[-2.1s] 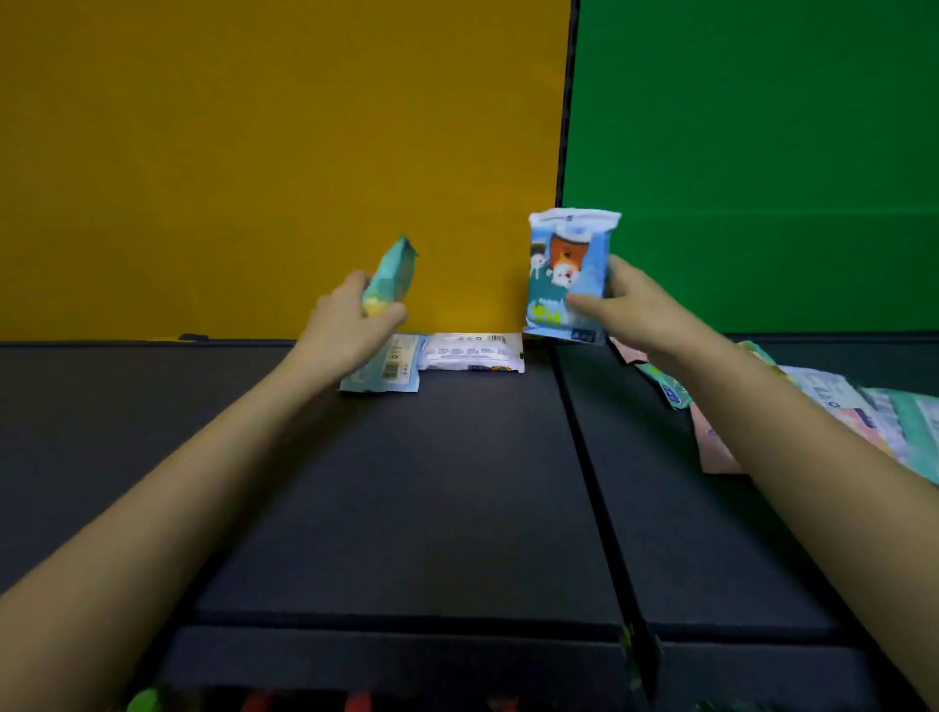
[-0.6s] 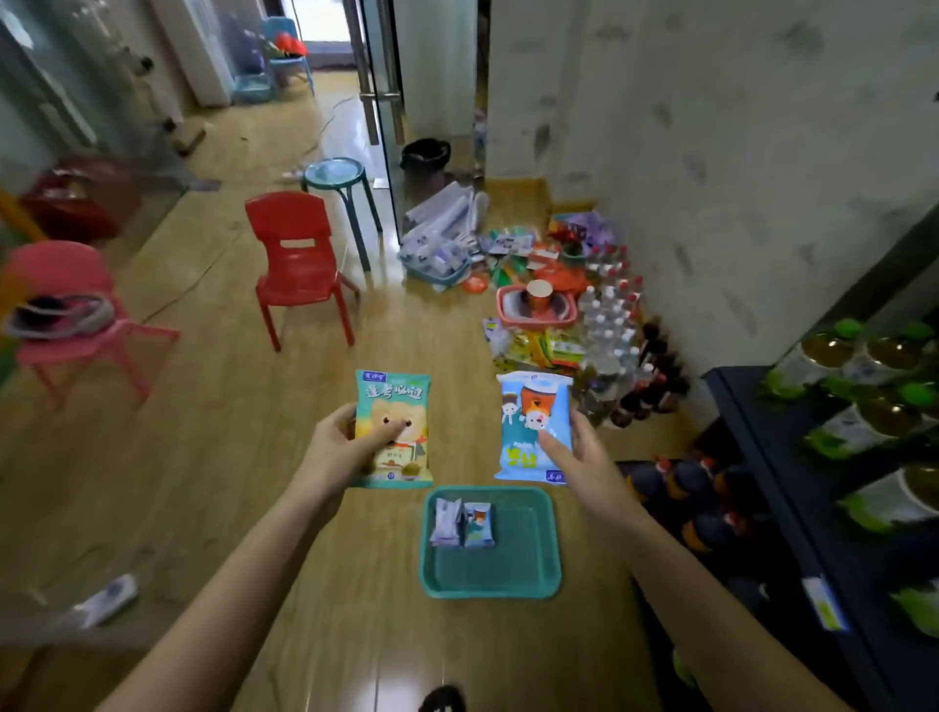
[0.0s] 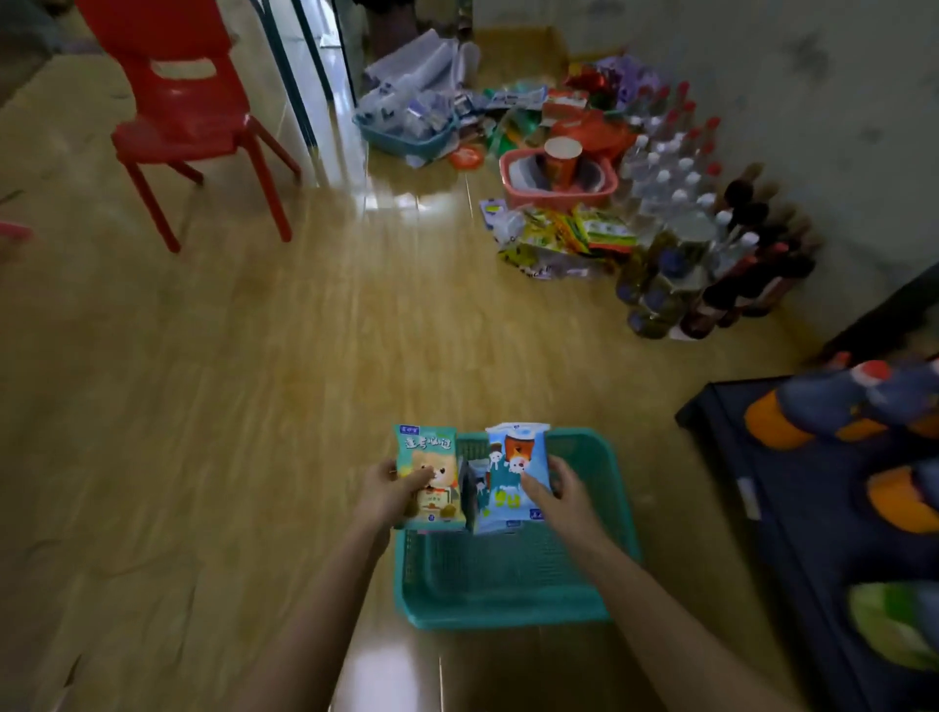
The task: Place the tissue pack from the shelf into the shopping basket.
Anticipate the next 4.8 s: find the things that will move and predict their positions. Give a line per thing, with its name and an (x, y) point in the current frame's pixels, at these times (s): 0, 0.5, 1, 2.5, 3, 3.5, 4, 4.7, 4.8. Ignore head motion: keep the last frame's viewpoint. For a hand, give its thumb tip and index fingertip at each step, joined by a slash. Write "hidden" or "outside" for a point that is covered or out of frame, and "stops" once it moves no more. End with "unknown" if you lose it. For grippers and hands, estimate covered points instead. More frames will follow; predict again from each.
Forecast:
green and yellow bear tissue pack: (430, 477) (443, 488) (454, 496) stops
blue cartoon tissue pack: (515, 473) (494, 486) stops
right hand: (521, 476)/(525, 462) (497, 494)/(510, 489) (532, 483)/(538, 473) unknown

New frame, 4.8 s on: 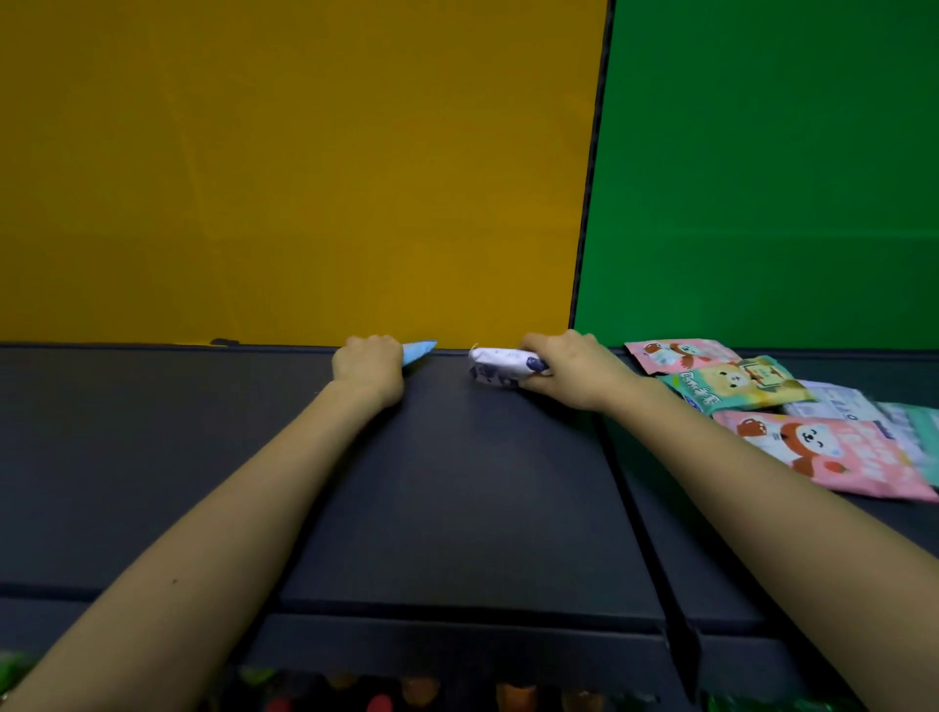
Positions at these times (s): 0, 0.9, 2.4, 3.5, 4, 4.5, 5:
light blue cartoon tissue pack: (414, 352) hidden outside outside outside hidden hidden
white and purple cartoon tissue pack: (506, 366) outside outside outside stops
right hand: (516, 371)/(526, 356) outside outside outside outside unknown

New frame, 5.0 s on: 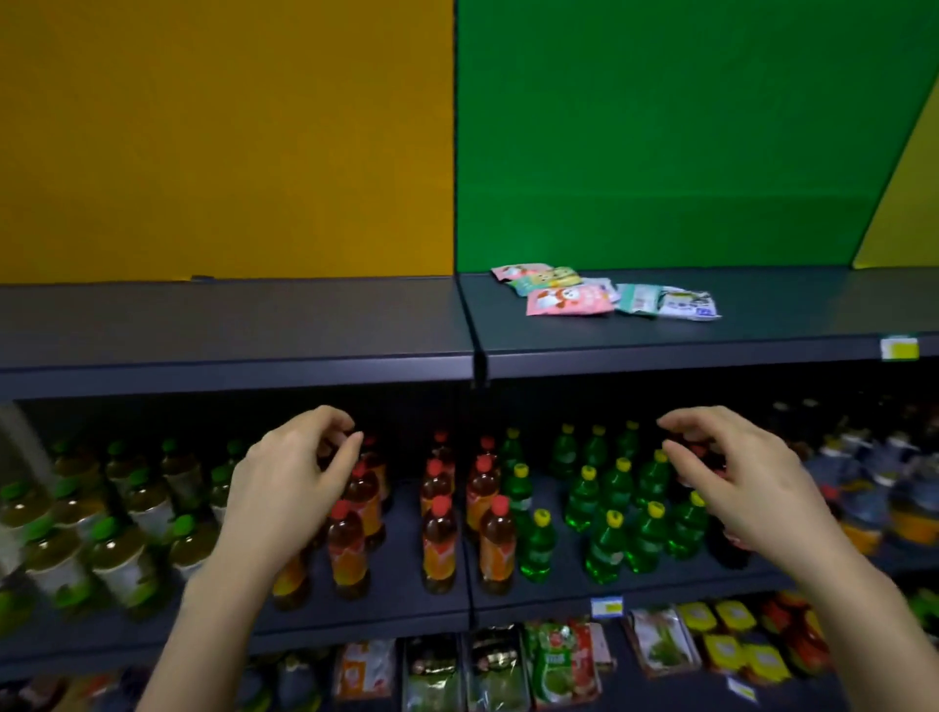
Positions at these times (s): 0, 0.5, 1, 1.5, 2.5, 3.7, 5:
yellow and teal bear tissue pack: (546, 280) (546, 280) (546, 280) (546, 284) (411, 277) outside outside
pink polar bear tissue pack: (569, 301) (569, 301) (571, 301) (618, 280) (542, 262) outside outside
left hand: (361, 433)/(356, 423) (494, 296)/(488, 299) (520, 261)/(515, 262) (561, 280)/(542, 278) (426, 270)/(400, 261) unknown
right hand: (664, 450)/(653, 430) (638, 310)/(634, 302) (570, 303)/(584, 286) (616, 288)/(620, 276) (529, 250)/(522, 245) outside outside

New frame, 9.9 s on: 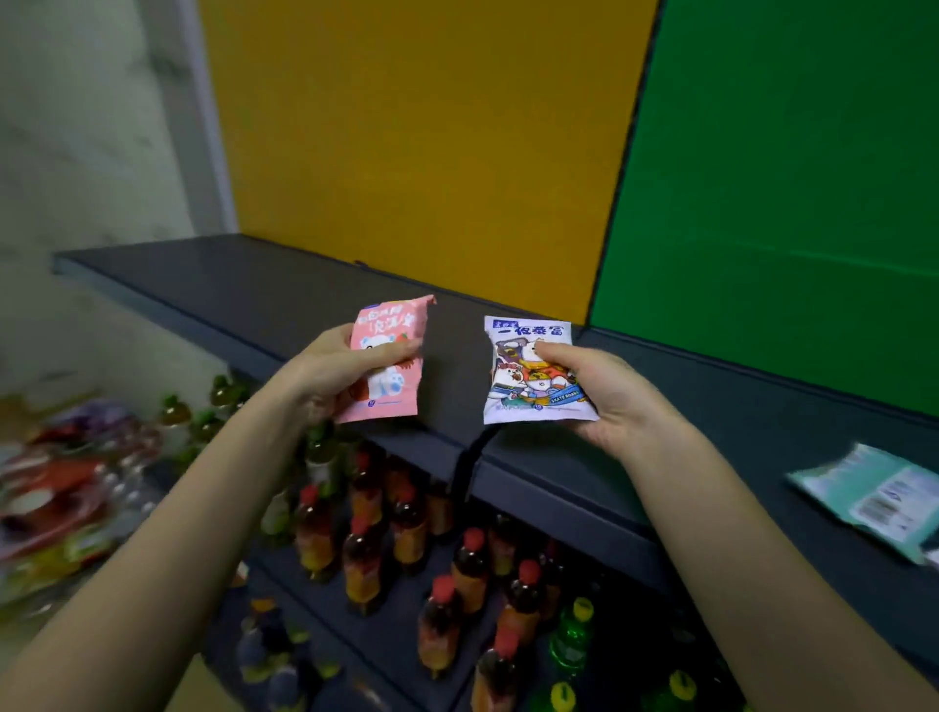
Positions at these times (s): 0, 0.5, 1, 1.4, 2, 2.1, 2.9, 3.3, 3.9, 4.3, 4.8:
pink polar bear tissue pack: (384, 360) outside outside outside outside outside outside outside outside stops
white and purple cartoon tissue pack: (536, 370) (27, 514) outside outside outside outside outside outside outside stops
left hand: (419, 348)/(407, 348) outside outside outside outside outside outside outside outside outside outside
right hand: (526, 351)/(523, 357) outside outside outside outside outside outside outside outside outside outside

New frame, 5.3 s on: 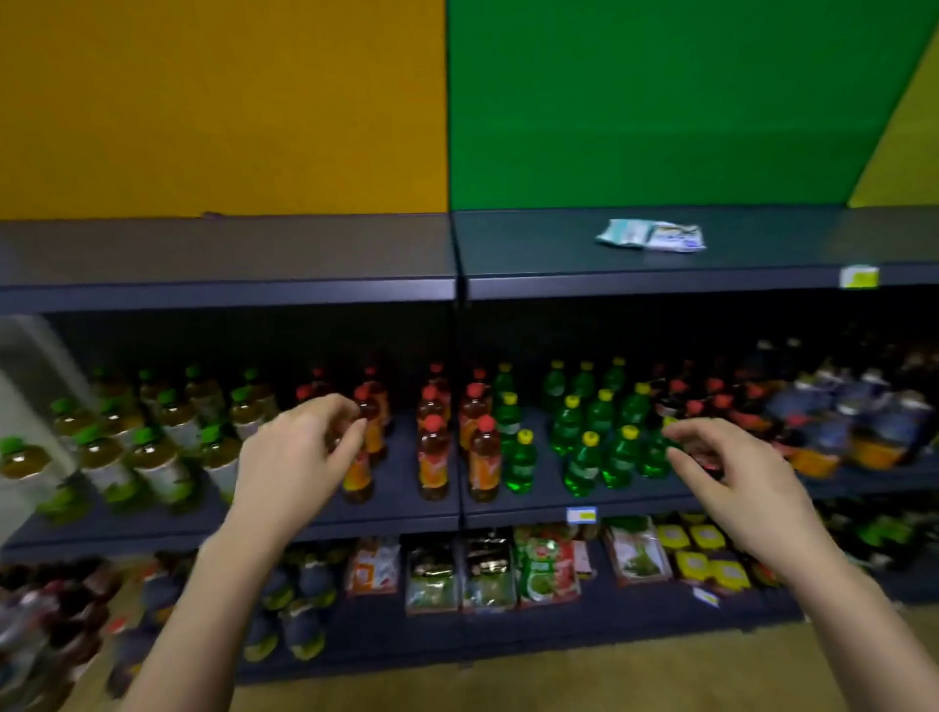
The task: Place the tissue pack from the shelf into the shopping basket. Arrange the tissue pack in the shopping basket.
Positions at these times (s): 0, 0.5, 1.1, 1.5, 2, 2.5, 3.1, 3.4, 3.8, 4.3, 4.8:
teal tissue pack with barcode: (627, 232) (627, 232) (634, 234) (613, 237) (508, 273) outside outside outside outside outside outside
white and purple baby wipes pack: (676, 236) (676, 236) (675, 233) (671, 234) (595, 228) (265, 531) outside outside outside outside outside
left hand: (364, 420)/(359, 413) (597, 295)/(585, 292) (653, 226)/(613, 219) (635, 237)/(600, 231) (528, 252)/(512, 251) outside outside outside outside outside outside
right hand: (667, 453)/(658, 435) (772, 325)/(762, 315) (667, 214)/(692, 223) (659, 236)/(683, 231) (594, 217)/(597, 214) (253, 535)/(257, 513) outside outside outside outside outside

